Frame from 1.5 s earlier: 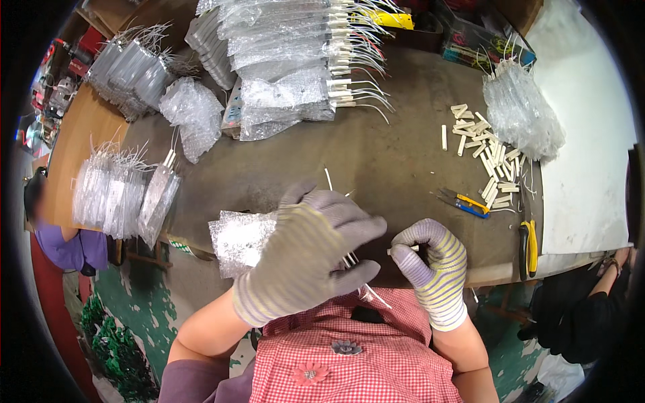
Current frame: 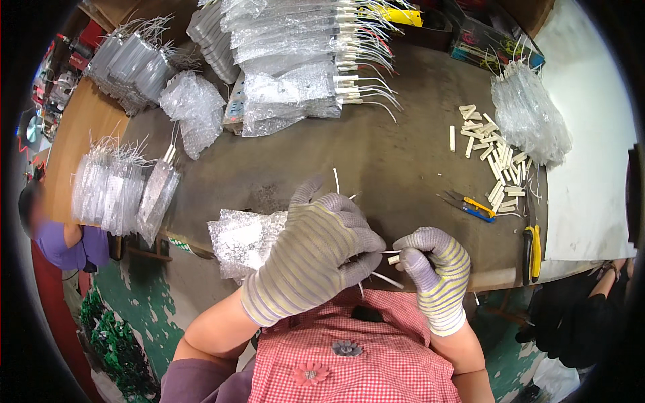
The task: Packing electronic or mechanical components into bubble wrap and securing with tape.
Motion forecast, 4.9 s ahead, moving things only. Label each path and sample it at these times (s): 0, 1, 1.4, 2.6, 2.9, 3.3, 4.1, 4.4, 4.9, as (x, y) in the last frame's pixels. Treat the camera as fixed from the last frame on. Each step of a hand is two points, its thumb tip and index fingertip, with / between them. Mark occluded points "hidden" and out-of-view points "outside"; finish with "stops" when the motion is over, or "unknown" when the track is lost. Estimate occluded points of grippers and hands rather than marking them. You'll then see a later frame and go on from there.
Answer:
bubble-wrapped metal plate with two white wires: (266, 242) (263, 243) (260, 246) (299, 260) (315, 265) (286, 238) (261, 242) stops
short cream insulating sleeve: (395, 259) (424, 242) (388, 245) (375, 252) (371, 255) (327, 221) hidden hidden hidden
short cream insulating sleeve: (453, 138) (453, 138) (453, 138) (453, 138) (453, 138) (442, 171) (410, 246) (410, 237) (435, 232)
left hand: (370, 258)/(372, 247) (373, 255)/(372, 245) (369, 260)/(370, 241) (322, 292)/(280, 241) (323, 298)/(284, 245) (296, 271)/(260, 216) (369, 257)/(375, 240) (372, 260)/(375, 243) (378, 257)/(383, 243)
right hand: (400, 250)/(403, 249) (429, 242)/(430, 236) (398, 246)/(398, 240) (368, 257)/(375, 241) (379, 267)/(375, 239) (422, 166)/(429, 158) (394, 261)/(399, 249) (423, 232)/(429, 229) (449, 226)/(450, 221)

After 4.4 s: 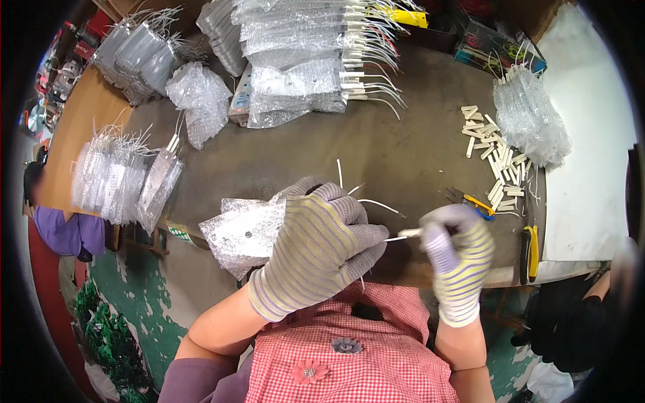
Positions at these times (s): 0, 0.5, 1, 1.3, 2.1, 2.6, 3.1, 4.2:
bubble-wrapped metal plate with two white wires: (262, 232) (262, 231) (255, 236) (287, 232) (298, 261) (297, 236) (250, 155) (243, 164)
bubble-wrapped metal plate with two white wires: (279, 210) (279, 210) (279, 210) (279, 210) (279, 210) (279, 210) (279, 210) (295, 233)
short cream insulating sleeve: hidden hidden hidden (328, 215) (350, 234) (347, 213) (283, 136) (281, 133)
short cream insulating sleeve: (409, 233) (434, 228) (390, 253) (351, 247) (371, 265) (362, 244) (292, 150) (290, 146)
left hand: (372, 254)/(375, 237) (378, 251)/(383, 237) (367, 266)/(376, 237) (301, 264)/(295, 202) (312, 299)/(311, 222) (310, 278)/(309, 200) (255, 177)/(256, 134) (313, 254)/(305, 195)
right hand: (422, 227)/(428, 225) (448, 223)/(449, 218) (396, 259)/(402, 247) (357, 261)/(359, 247) (370, 271)/(371, 243) (396, 244)/(400, 222) (464, 141)/(463, 130) (359, 227)/(363, 217)

